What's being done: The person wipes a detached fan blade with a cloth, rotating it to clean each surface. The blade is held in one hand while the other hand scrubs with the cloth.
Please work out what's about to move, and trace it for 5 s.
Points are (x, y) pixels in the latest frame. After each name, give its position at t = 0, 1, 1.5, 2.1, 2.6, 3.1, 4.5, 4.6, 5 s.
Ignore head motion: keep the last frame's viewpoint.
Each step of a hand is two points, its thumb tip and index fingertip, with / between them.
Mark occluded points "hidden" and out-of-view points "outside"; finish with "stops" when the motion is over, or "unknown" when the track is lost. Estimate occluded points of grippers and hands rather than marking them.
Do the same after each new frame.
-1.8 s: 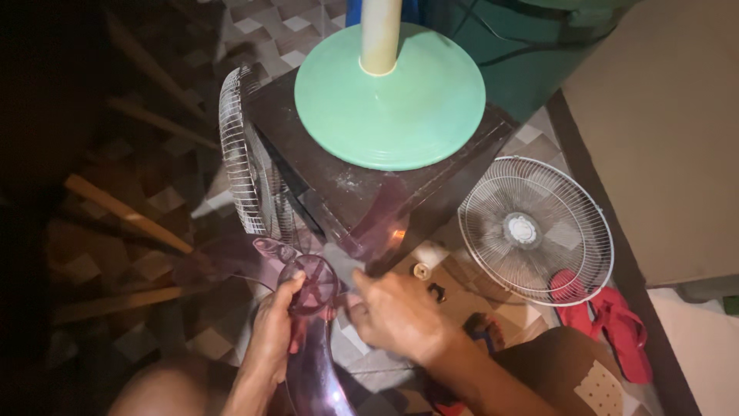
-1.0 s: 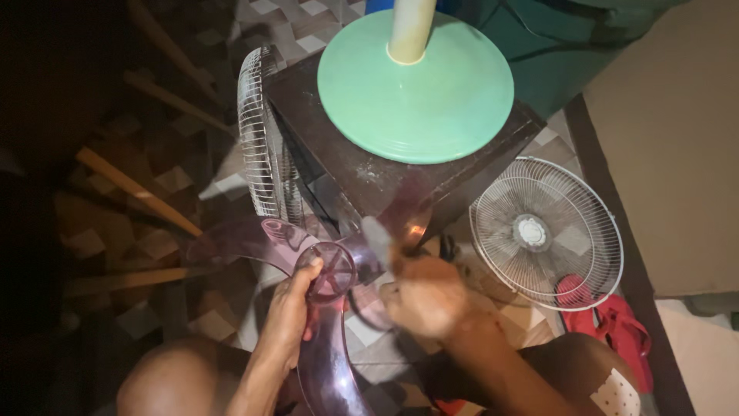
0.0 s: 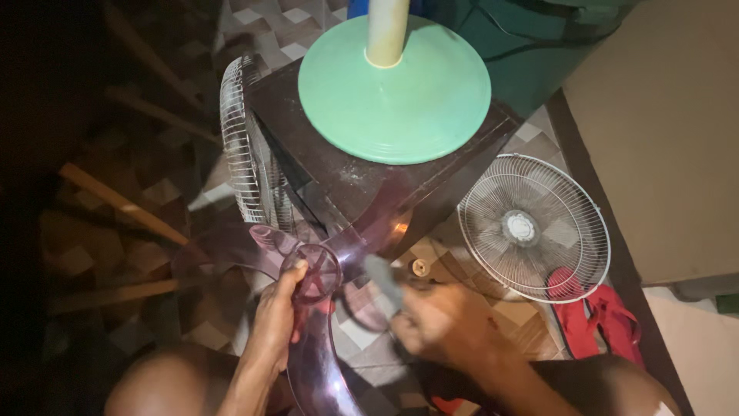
translucent purple fan blade: (312, 272) (308, 273) (309, 276) (309, 279) (307, 278) (353, 288) (324, 285) (319, 283) (309, 282)
grey cloth: (383, 278) (355, 274) (408, 190) (393, 219) (427, 194) (412, 259) (372, 321) (383, 326) (481, 236)
left hand: (298, 265)/(321, 286) (295, 265)/(315, 286) (294, 268)/(315, 288) (294, 272)/(309, 300) (291, 271)/(306, 297) (349, 273)/(357, 269) (310, 269)/(323, 261) (306, 266)/(319, 263) (294, 264)/(313, 275)
right hand: (404, 315)/(403, 294) (367, 305)/(372, 297) (405, 221)/(408, 210) (407, 269)/(390, 222) (424, 239)/(428, 225) (408, 322)/(405, 253) (353, 349)/(372, 327) (374, 349)/(370, 332) (470, 264)/(466, 223)

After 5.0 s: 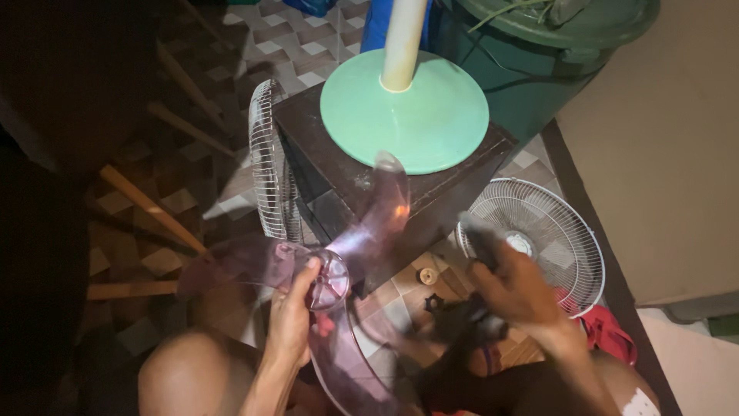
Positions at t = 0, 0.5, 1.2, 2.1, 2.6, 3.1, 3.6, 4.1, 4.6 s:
grey cloth: (479, 240) (423, 222) (368, 247) (348, 265) (401, 216) (404, 196) (412, 256) (391, 281) (415, 205)
left hand: (312, 264)/(327, 275) (320, 269)/(337, 288) (318, 268)/(334, 289) (317, 268)/(330, 291) (318, 271)/(333, 288) (317, 269)/(332, 289) (316, 269)/(332, 291) (320, 266)/(333, 284) (321, 265)/(335, 284)
right hand: (470, 265)/(465, 230) (426, 247)/(420, 231) (385, 278)/(394, 271) (355, 290)/(362, 278) (412, 239)/(407, 220) (412, 219)/(403, 201) (413, 300)/(416, 295) (397, 304)/(402, 304) (415, 235)/(420, 227)

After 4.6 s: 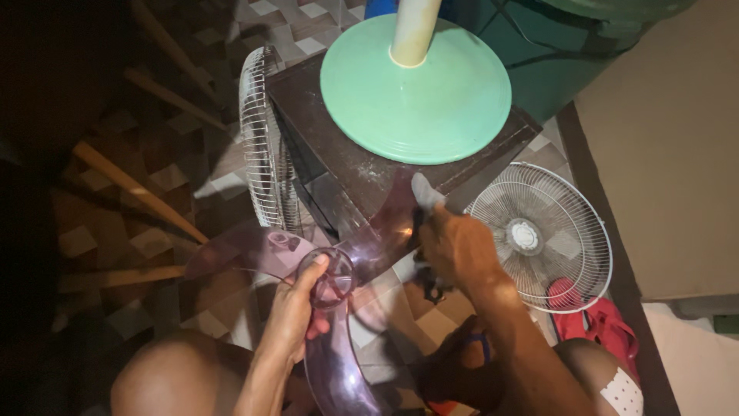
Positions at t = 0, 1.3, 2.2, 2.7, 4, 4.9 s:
grey cloth: (425, 195) (423, 209) (374, 260) (420, 183) (421, 200) (419, 194)
right hand: (423, 228)/(429, 218) (416, 241)/(422, 223) (387, 297)/(397, 300) (422, 208)/(425, 201) (425, 224)/(433, 222) (422, 219)/(415, 201)

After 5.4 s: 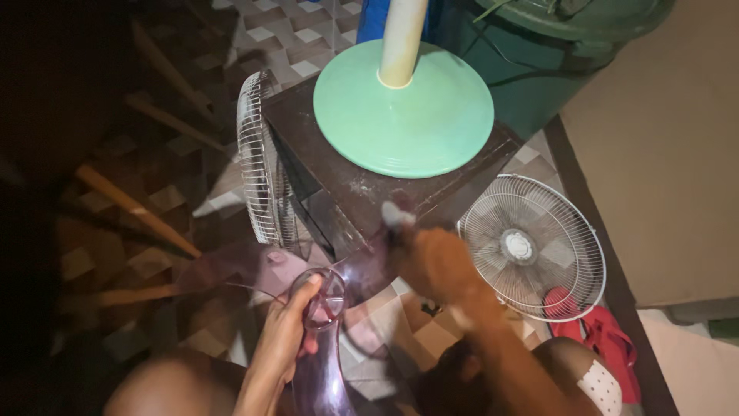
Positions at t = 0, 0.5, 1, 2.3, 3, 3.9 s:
translucent purple fan blade: (319, 297) (317, 304) (299, 280) (394, 250) (319, 264) (324, 281)
grey cloth: (397, 218) (391, 302) (483, 270) (479, 339) (411, 376) (449, 264)
left hand: (314, 280)/(328, 297) (311, 282)/(325, 296) (285, 259)/(308, 254) (343, 307)/(315, 305) (329, 270)/(346, 261) (313, 278)/(332, 282)
right hand: (397, 244)/(404, 245) (414, 310)/(410, 301) (494, 277)/(479, 249) (544, 259)/(524, 288) (445, 315)/(432, 303) (454, 293)/(446, 257)

